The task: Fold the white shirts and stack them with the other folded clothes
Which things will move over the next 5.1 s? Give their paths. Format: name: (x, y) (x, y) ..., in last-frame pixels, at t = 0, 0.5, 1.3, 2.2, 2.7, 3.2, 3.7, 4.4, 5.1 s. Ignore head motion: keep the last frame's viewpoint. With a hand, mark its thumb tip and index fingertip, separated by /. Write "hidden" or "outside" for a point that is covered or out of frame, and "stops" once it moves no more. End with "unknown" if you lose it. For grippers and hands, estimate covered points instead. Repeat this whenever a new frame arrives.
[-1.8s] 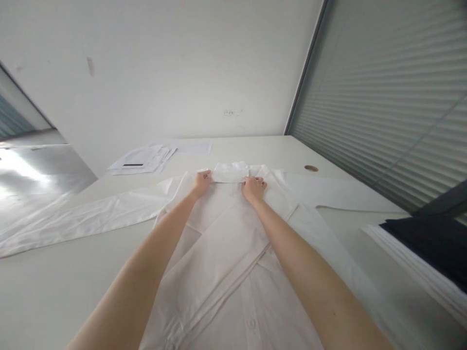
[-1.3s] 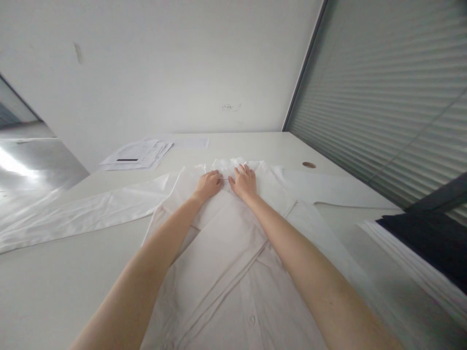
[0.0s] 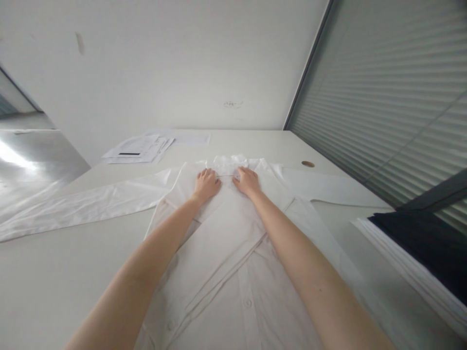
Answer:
white button-up shirt: (228, 241) (227, 240) (228, 241) (231, 252) (240, 272) (240, 278) (244, 264) (229, 267) (216, 260)
left hand: (218, 180)/(216, 177) (218, 180)/(217, 181) (218, 181)/(218, 177) (221, 181)/(220, 182) (323, 277)/(321, 267) outside outside outside outside
right hand: (235, 178)/(237, 172) (236, 177)/(236, 175) (236, 178)/(235, 178) (281, 200)/(277, 193) (299, 208)/(293, 202) (325, 221)/(317, 211) (330, 214)/(320, 209) (280, 182)/(283, 183) (255, 164)/(258, 161)

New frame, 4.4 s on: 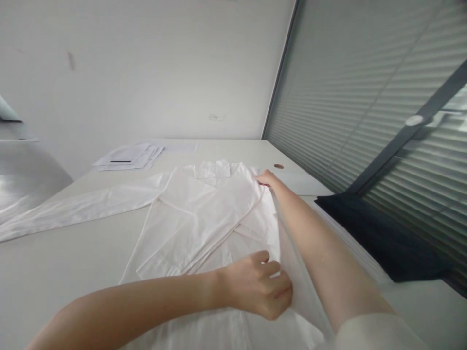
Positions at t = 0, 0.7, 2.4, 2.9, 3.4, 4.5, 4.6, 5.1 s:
white button-up shirt: (215, 248) (205, 244) (198, 247) (197, 245) (201, 247) (208, 261) (207, 253) (218, 242)
left hand: (285, 286)/(275, 288) (244, 312)/(238, 307) (235, 338)/(229, 332) (234, 340)/(227, 333) unknown
right hand: (256, 181)/(258, 181) (235, 167)/(238, 164) (215, 166)/(220, 168) (209, 170)/(212, 170) (211, 167)/(217, 169) outside/(188, 308) outside/(187, 315) (201, 332)/(183, 317)

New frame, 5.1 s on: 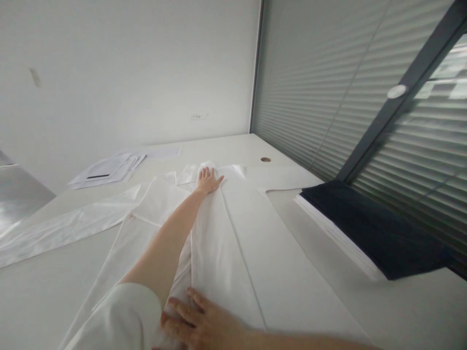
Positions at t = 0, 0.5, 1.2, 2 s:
white button-up shirt: (198, 253) (197, 245) (192, 265) (170, 265)
left hand: (223, 176)/(211, 169) (221, 171)/(215, 167) (241, 225)/(242, 210) (139, 235)/(146, 222)
right hand: outside outside/(166, 337) outside outside

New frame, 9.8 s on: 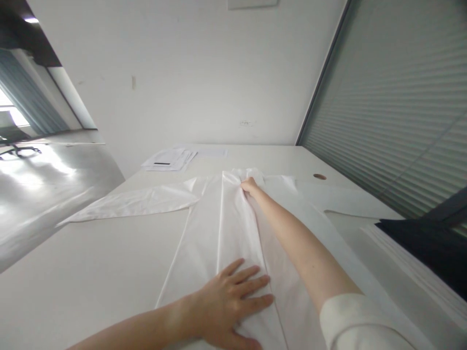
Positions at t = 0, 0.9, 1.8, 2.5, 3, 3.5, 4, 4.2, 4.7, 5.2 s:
white button-up shirt: (252, 248) (247, 242) (257, 253) (268, 270) (271, 280) (270, 279) (271, 280) (270, 276) (263, 245) (257, 235)
left hand: outside/(277, 297) (255, 312)/(271, 300) outside/(277, 302) outside outside outside outside outside (231, 267)/(228, 282) (232, 255)/(215, 228)

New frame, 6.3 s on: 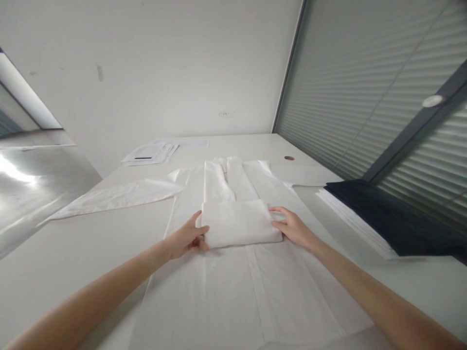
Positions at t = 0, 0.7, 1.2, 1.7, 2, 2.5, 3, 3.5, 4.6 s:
left hand: (214, 226)/(204, 212) (208, 206)/(201, 198) (210, 205)/(204, 196) (211, 206)/(208, 198) (211, 205)/(208, 196) (209, 205)/(207, 196) (211, 206)/(209, 200) (211, 206)/(211, 204) (239, 236)/(241, 215)
right hand: (272, 223)/(268, 212) (268, 207)/(267, 207) (263, 202)/(262, 204) unknown

